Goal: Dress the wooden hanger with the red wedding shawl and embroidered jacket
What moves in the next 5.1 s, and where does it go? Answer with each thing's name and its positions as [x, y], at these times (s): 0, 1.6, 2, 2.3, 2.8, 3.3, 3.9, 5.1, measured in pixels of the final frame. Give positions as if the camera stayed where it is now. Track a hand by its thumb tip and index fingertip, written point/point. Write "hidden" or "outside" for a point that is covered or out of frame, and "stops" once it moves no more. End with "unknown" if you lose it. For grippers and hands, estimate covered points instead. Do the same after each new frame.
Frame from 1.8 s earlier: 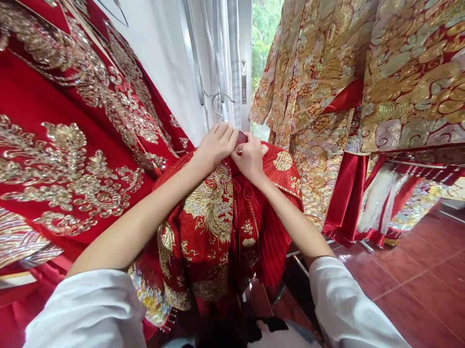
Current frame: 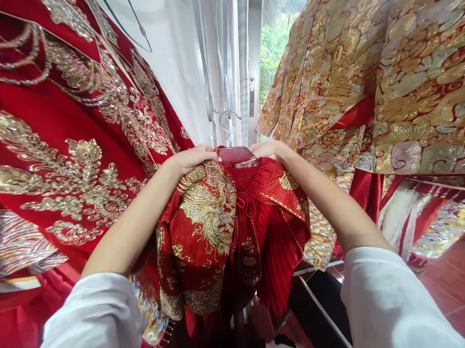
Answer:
red jacket with gold phoenix embroidery: [202, 220] [201, 205] [207, 206] [212, 203] [216, 196] [220, 206] [225, 213] [233, 217]
red pleated wedding shawl: [263, 222] [263, 222] [263, 222] [263, 222] [270, 229] [254, 192] [241, 163] [241, 163]
left hand: [221, 163]/[223, 164] [255, 148]/[248, 148] [262, 143]/[255, 145] [265, 146]/[259, 146] [286, 182]/[295, 164] unknown

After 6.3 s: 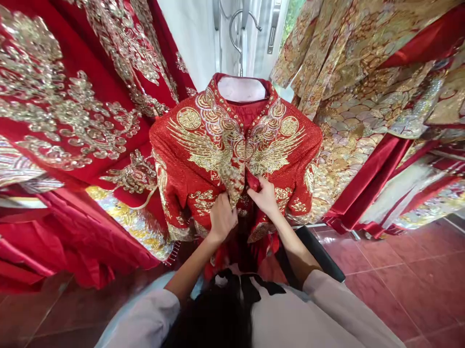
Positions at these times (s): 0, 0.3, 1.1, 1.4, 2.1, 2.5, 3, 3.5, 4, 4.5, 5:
left hand: [227, 207]/[226, 196] [223, 236]/[225, 228] [216, 239]/[215, 243] [221, 235]/[219, 234] [237, 236]/[235, 232] [239, 235]/[236, 230] [239, 234]/[236, 230] [239, 233]/[236, 229] [237, 234]/[235, 235] [236, 234]/[235, 233] [237, 235]/[235, 239]
right hand: [249, 188]/[255, 189] [251, 198]/[258, 205] [260, 232]/[264, 230] [260, 233]/[263, 229] [245, 236]/[248, 236] [242, 236]/[247, 235] [242, 234]/[246, 231] [243, 232]/[245, 230] [238, 234]/[239, 240] stops

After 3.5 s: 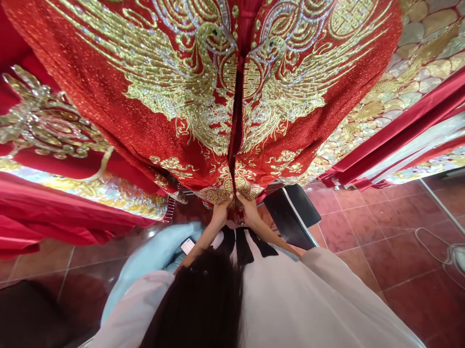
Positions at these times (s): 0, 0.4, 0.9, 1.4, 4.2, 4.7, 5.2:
red jacket with gold phoenix embroidery: [229, 102] [230, 103] [230, 99] [229, 103] hidden [232, 116] [228, 117]
left hand: [233, 196]/[230, 191] [232, 196]/[229, 196] [230, 195]/[229, 194] [231, 196]/[230, 200] [197, 172]/[201, 158] outside unknown
right hand: [238, 194]/[240, 192] [233, 197]/[234, 201] stops

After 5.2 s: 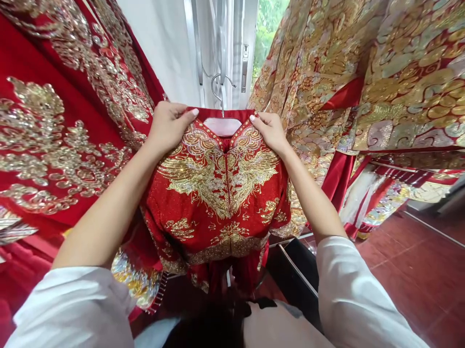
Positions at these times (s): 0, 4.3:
red jacket with gold phoenix embroidery: [224, 193] [311, 290]
red pleated wedding shawl: [240, 276] [216, 189]
right hand: [248, 116]/[256, 131] [251, 260]/[254, 258]

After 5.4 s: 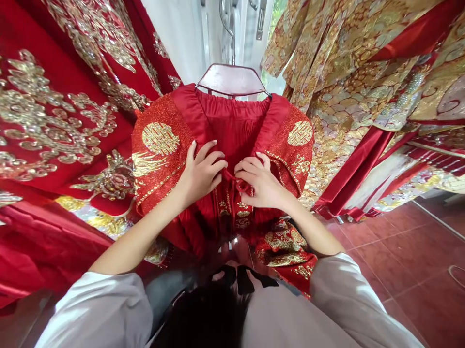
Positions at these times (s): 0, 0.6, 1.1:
left hand: [220, 174]/[227, 170] [221, 178]/[221, 176] [224, 180]/[225, 183]
right hand: [242, 190]/[238, 182] [239, 286]/[251, 275] [237, 192]/[226, 197]

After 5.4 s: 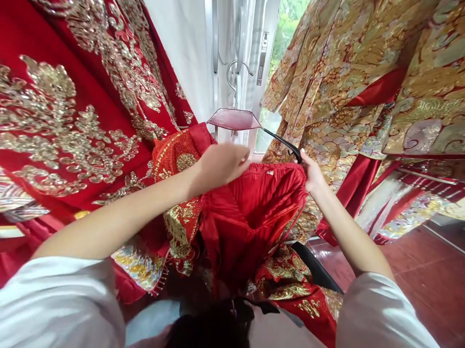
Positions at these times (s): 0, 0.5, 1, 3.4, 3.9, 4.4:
red pleated wedding shawl: hidden [235, 205] [228, 192] [220, 192] [226, 192] [232, 197]
left hand: [246, 158]/[241, 165] [277, 131]/[265, 133] [273, 129]/[268, 125] unknown

